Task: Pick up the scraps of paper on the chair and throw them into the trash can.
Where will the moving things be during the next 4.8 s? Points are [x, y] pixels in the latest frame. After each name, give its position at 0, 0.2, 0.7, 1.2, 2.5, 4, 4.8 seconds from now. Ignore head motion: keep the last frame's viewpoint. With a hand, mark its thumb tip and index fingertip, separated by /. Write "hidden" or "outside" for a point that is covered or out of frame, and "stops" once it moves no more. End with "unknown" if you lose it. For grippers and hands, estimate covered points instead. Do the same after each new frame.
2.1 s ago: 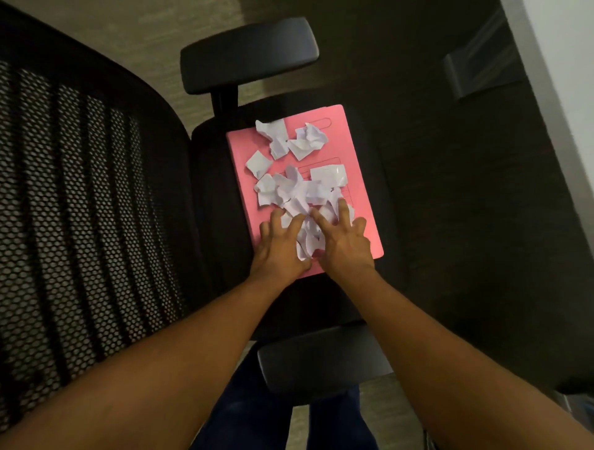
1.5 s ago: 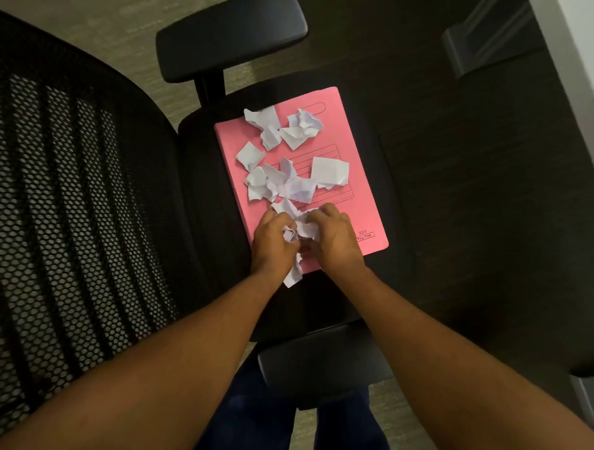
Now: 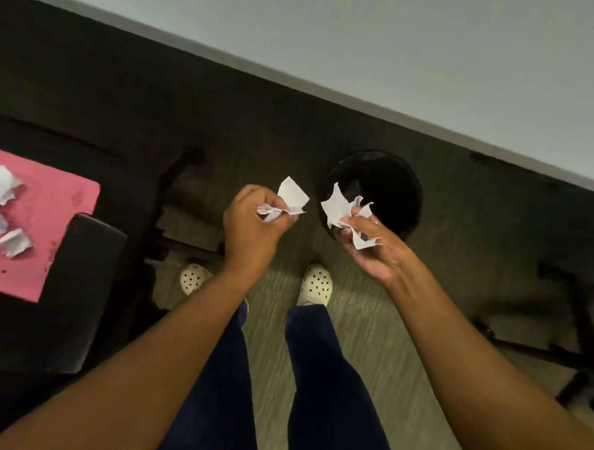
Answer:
bunch of white paper scraps: [284, 201] [346, 210] [372, 206] hidden hidden hidden hidden
bunch of white paper scraps: [348, 215] [383, 223] [394, 219] hidden hidden hidden hidden
bunch of white paper scraps: outside outside outside outside outside [24, 231] [15, 152]
left hand: [296, 219]/[284, 213] [350, 230]/[343, 219] [367, 184]/[372, 196] [296, 176]/[304, 175] [64, 261]/[45, 261] outside outside
right hand: [338, 222]/[346, 206] [376, 228]/[384, 219] [416, 199]/[395, 206] [355, 196]/[340, 201] outside [29, 234]/[14, 223] outside

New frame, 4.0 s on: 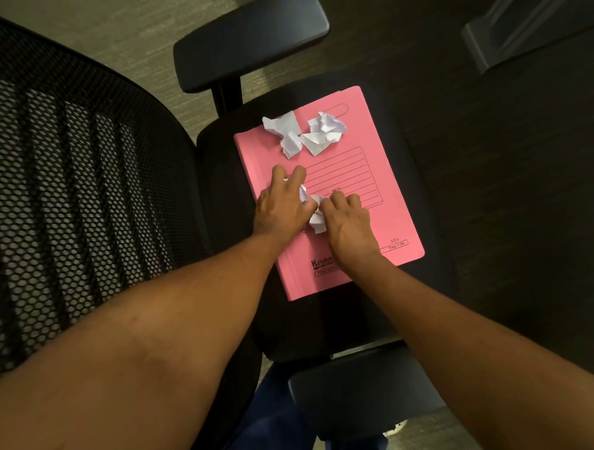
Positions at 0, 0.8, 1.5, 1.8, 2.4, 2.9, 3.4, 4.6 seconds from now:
bunch of white paper scraps: [297, 193] [437, 261] outside outside outside hidden hidden hidden
bunch of white paper scraps: [319, 214] [557, 308] outside outside outside hidden hidden hidden
crumpled white paper scrap: [284, 132] [284, 132] [284, 132] [284, 132] [284, 132] [284, 132] [284, 132] [346, 190]
crumpled white paper scrap: [323, 133] [323, 133] [323, 133] [323, 133] [323, 133] [323, 133] [323, 133] [393, 213]
left hand: [309, 198]/[299, 177] [426, 222]/[424, 229] outside outside outside outside [316, 165]/[303, 132] [361, 197]/[355, 179]
right hand: [327, 226]/[324, 206] [555, 303]/[524, 283] outside outside outside outside [387, 183]/[398, 160] [382, 214]/[382, 201]

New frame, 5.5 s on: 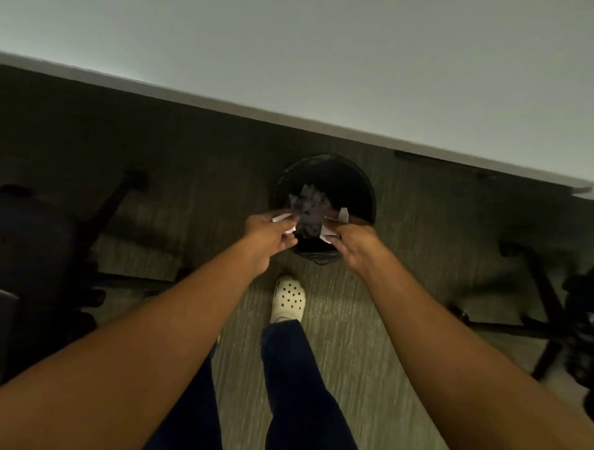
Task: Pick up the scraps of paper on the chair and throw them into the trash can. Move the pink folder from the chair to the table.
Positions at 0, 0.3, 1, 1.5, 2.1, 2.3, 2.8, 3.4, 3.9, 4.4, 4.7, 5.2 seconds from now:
crumpled white paper scrap: [284, 222] [317, 206] hidden hidden hidden hidden hidden hidden hidden hidden hidden hidden
crumpled white paper scrap: [334, 225] [344, 213] hidden hidden hidden hidden hidden hidden hidden hidden hidden hidden
left hand: [299, 220]/[295, 216] [320, 195]/[320, 206] [20, 166]/[3, 143] outside outside outside unknown
right hand: [323, 224]/[326, 217] [350, 210]/[353, 203] [161, 182]/[158, 179] outside outside outside unknown

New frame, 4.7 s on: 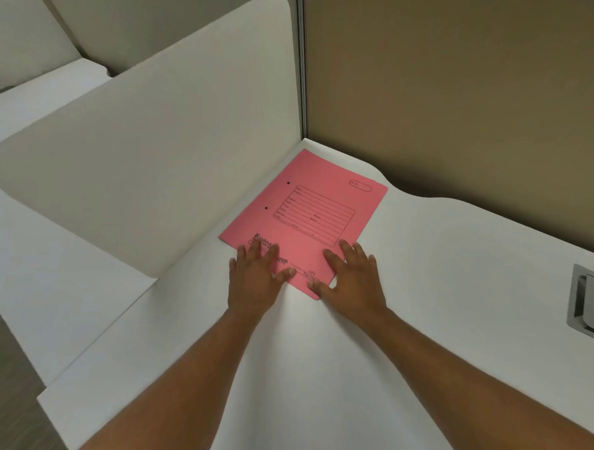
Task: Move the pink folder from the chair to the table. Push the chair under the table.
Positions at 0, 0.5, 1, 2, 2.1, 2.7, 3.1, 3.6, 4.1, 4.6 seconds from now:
pink folder: [305, 218] [312, 203] [244, 296] stops
left hand: [292, 267]/[274, 245] [298, 247]/[279, 226] [270, 342]/[261, 303] unknown
right hand: [309, 278]/[326, 248] [314, 259]/[329, 233] [299, 358]/[309, 312] unknown

